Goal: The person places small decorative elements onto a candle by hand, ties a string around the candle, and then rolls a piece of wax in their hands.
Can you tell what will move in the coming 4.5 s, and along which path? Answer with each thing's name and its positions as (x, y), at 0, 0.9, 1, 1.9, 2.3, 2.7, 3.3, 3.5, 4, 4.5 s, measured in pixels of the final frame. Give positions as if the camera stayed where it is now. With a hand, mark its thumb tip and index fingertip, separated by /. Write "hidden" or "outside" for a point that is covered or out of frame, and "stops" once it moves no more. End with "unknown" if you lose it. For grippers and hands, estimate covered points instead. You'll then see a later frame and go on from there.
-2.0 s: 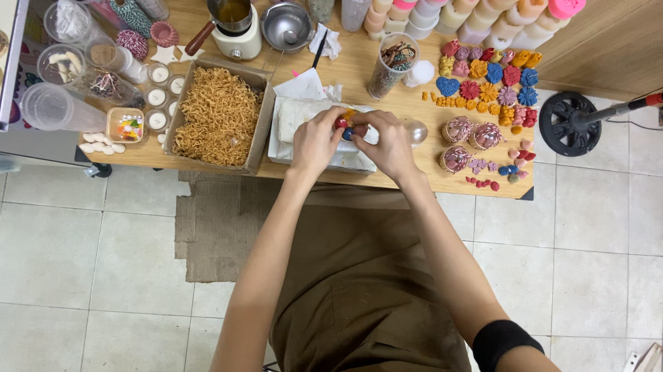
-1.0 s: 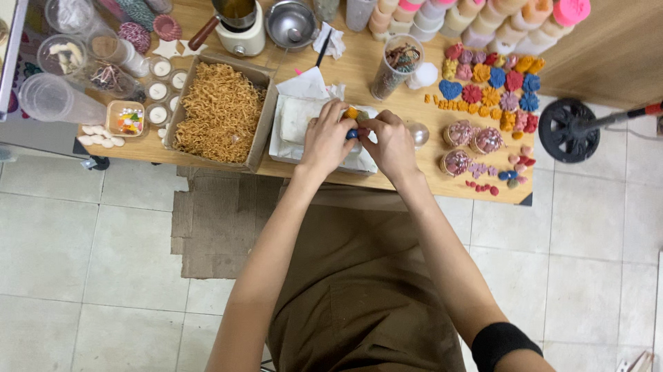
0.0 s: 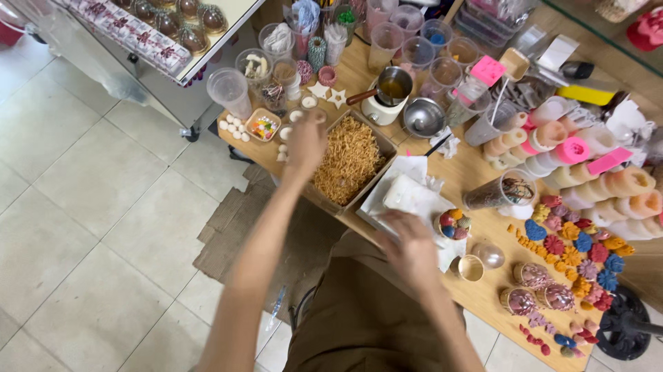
thin candle wick: hidden hidden hidden hidden (485, 244) (504, 284) (469, 284) (486, 251) (470, 240) (471, 241)
left hand: (321, 127)/(320, 117) (310, 99)/(302, 83) (308, 96)/(301, 80) (392, 134)/(396, 125) (479, 249)/(484, 238) (495, 288)/(494, 268) (466, 286)/(464, 272) (451, 277)/(449, 264) (433, 276)/(433, 265) (432, 275)/(434, 265)
right hand: (378, 235)/(382, 218) (349, 208)/(352, 177) (353, 205)/(358, 173) (420, 196)/(425, 178) (492, 251)/(491, 237) (521, 289)/(521, 276) (483, 290)/(481, 283) (492, 262)/(494, 256) (477, 247)/(481, 239) (478, 247)/(482, 242)

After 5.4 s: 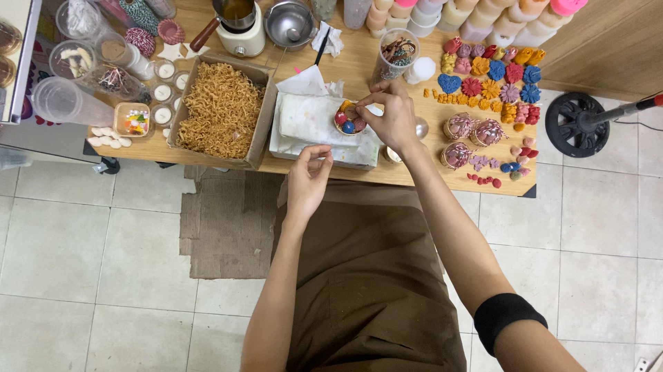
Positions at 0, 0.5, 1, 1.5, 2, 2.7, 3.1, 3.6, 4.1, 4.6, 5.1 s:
clear plastic dome lid: (420, 127) (420, 127) (420, 127) (420, 127) (420, 127) (420, 127) (420, 127) (420, 127) (405, 130) (413, 128) (412, 128)
thin candle wick: (352, 107) (353, 107) (354, 107) (355, 107) (369, 90) (356, 96) (355, 94) hidden hidden hidden hidden
left hand: (330, 158)/(328, 149) (322, 160)/(319, 150) (333, 157)/(330, 148) (379, 132)/(333, 97) (362, 127)/(338, 78) (364, 128)/(339, 81) (365, 130)/(340, 81) (362, 135)/(333, 85) (352, 149)/(321, 104) (340, 157)/(307, 116) (336, 161)/(305, 119)
right hand: (360, 110)/(362, 103) (417, 85)/(416, 80) (420, 117)/(420, 111) (364, 109)/(363, 101) (380, 88)/(379, 82) (365, 99)/(364, 93) (364, 99)/(362, 89) (431, 99)/(432, 89) (413, 140)/(402, 118) (412, 143)/(415, 111) (411, 118)/(427, 90)

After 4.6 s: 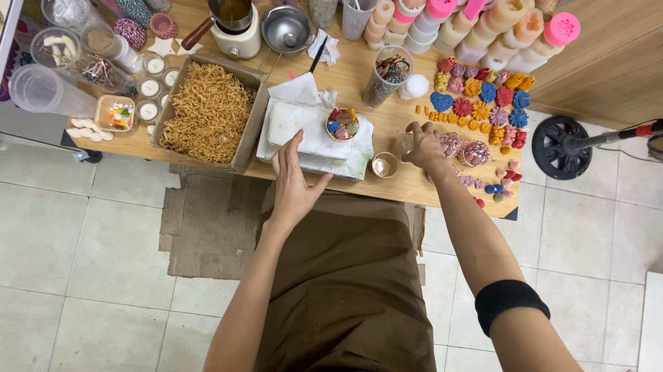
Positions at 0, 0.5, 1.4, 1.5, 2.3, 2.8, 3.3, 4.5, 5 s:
clear plastic dome lid: (406, 145) (404, 148) (344, 124) (346, 124) (349, 124) (348, 125) (349, 126) (345, 125) (348, 114)
left hand: (330, 175)/(298, 132) (325, 178)/(296, 135) (335, 177)/(306, 135) (336, 174)/(310, 133) (335, 130)/(336, 126) (336, 131)/(336, 126) (334, 122)/(337, 123) (341, 142)/(327, 107) (311, 165)/(307, 163)
right hand: (404, 160)/(409, 129) (404, 137)/(422, 111) (347, 144)/(340, 107) (348, 144)/(340, 107) (350, 146)/(341, 108) (350, 147)/(341, 108) (351, 148)/(341, 109) (355, 150)/(366, 104) (381, 156)/(382, 151)

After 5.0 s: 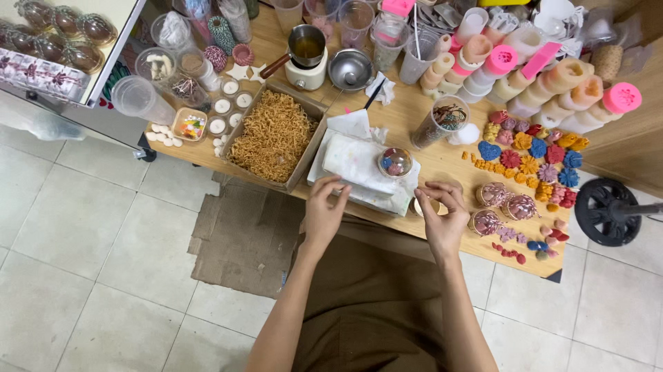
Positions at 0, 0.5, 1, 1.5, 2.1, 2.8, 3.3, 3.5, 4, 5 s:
clear plastic cup of twine pieces: (440, 121) (424, 111) (434, 129) (445, 129) (444, 130) (434, 126) (426, 128) (424, 130) (434, 121) (429, 120)
red and white twine: hidden hidden hidden hidden hidden hidden hidden hidden (473, 91) (448, 117)
left hand: (349, 192)/(345, 189) (336, 199)/(336, 180) (396, 184)/(401, 167) (407, 157)/(420, 130) (407, 148)/(414, 138) (408, 159)/(419, 147) (400, 159)/(415, 146) (401, 152)/(417, 144) (415, 159)/(426, 137) (418, 142)/(418, 131)
right hand: (418, 190)/(420, 186) (440, 122)/(455, 103) (434, 147)/(434, 139) (435, 155)/(437, 146) (431, 155)/(435, 147) (447, 134)/(446, 126) (426, 121)/(426, 120) (426, 121)/(427, 120) (499, 70)/(502, 69) (464, 117)/(463, 115)

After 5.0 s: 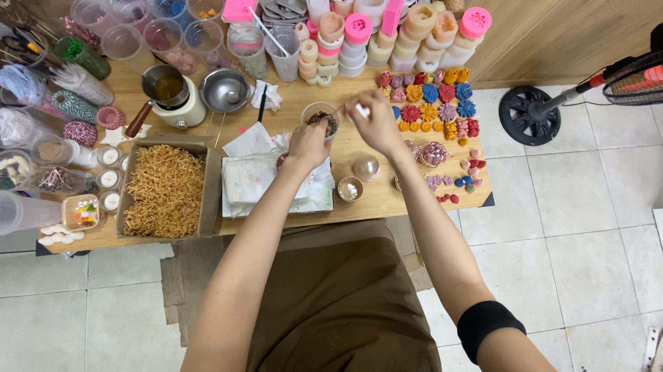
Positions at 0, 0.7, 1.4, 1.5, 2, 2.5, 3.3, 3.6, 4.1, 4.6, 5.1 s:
clear plastic cup of twine pieces: (320, 122) (322, 125) (323, 124) (322, 123) (320, 123) (321, 139) stops
red and white twine: (334, 115) (341, 135) (343, 148) (350, 139) (428, 96) (381, 203) (388, 230) (370, 219) (356, 232) (330, 241) (335, 253)
left hand: (328, 140)/(324, 130) (327, 146)/(333, 135) (331, 143)/(335, 136) (330, 141)/(335, 134) (331, 139)/(332, 125) (345, 231)/(357, 231) (366, 263)/(377, 267) (326, 255)/(344, 263) (269, 277)/(283, 286) (266, 271)/(293, 255) (305, 246)/(332, 239)
right hand: (348, 109)/(348, 107) (350, 150)/(356, 110) (342, 139)/(347, 141) (353, 127)/(353, 129) (445, 88)/(440, 94) (440, 171)/(436, 174) (421, 186)/(420, 194) (444, 172)/(445, 187) (466, 174)/(460, 185) (359, 212)/(348, 200) (343, 248)/(330, 230)

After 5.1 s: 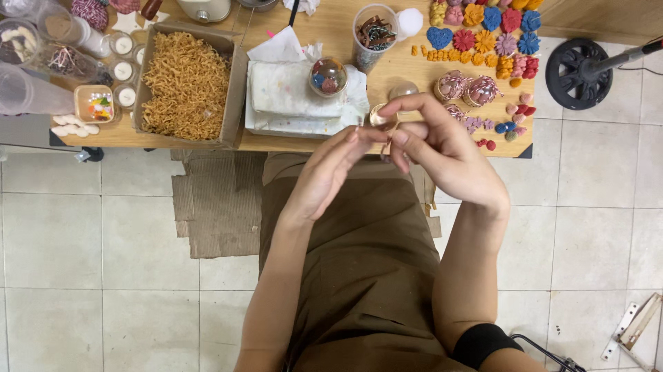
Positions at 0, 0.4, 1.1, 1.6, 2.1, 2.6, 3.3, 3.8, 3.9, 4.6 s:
red and white twine: (386, 145) (394, 159) (414, 145) (413, 147) (416, 146) (343, 147) (316, 128) (312, 122) (314, 125) (321, 122)
left hand: (352, 133)/(381, 134) (379, 169)/(395, 193) (361, 173)/(371, 196) (363, 175)/(367, 197) (354, 176)/(350, 201) (236, 169)/(230, 185) (298, 162)/(303, 172) (294, 71)/(292, 64) (293, 67)/(287, 62) (301, 75)/(300, 72)
right hand: (400, 135)/(388, 114) (420, 121)/(411, 109) (476, 83)/(470, 78) (487, 81)/(481, 78) (479, 85)/(478, 79) (487, 91)/(485, 114) (318, 77)/(334, 72) (324, 72)/(334, 69) (339, 68)/(346, 65) (347, 60)/(351, 59)

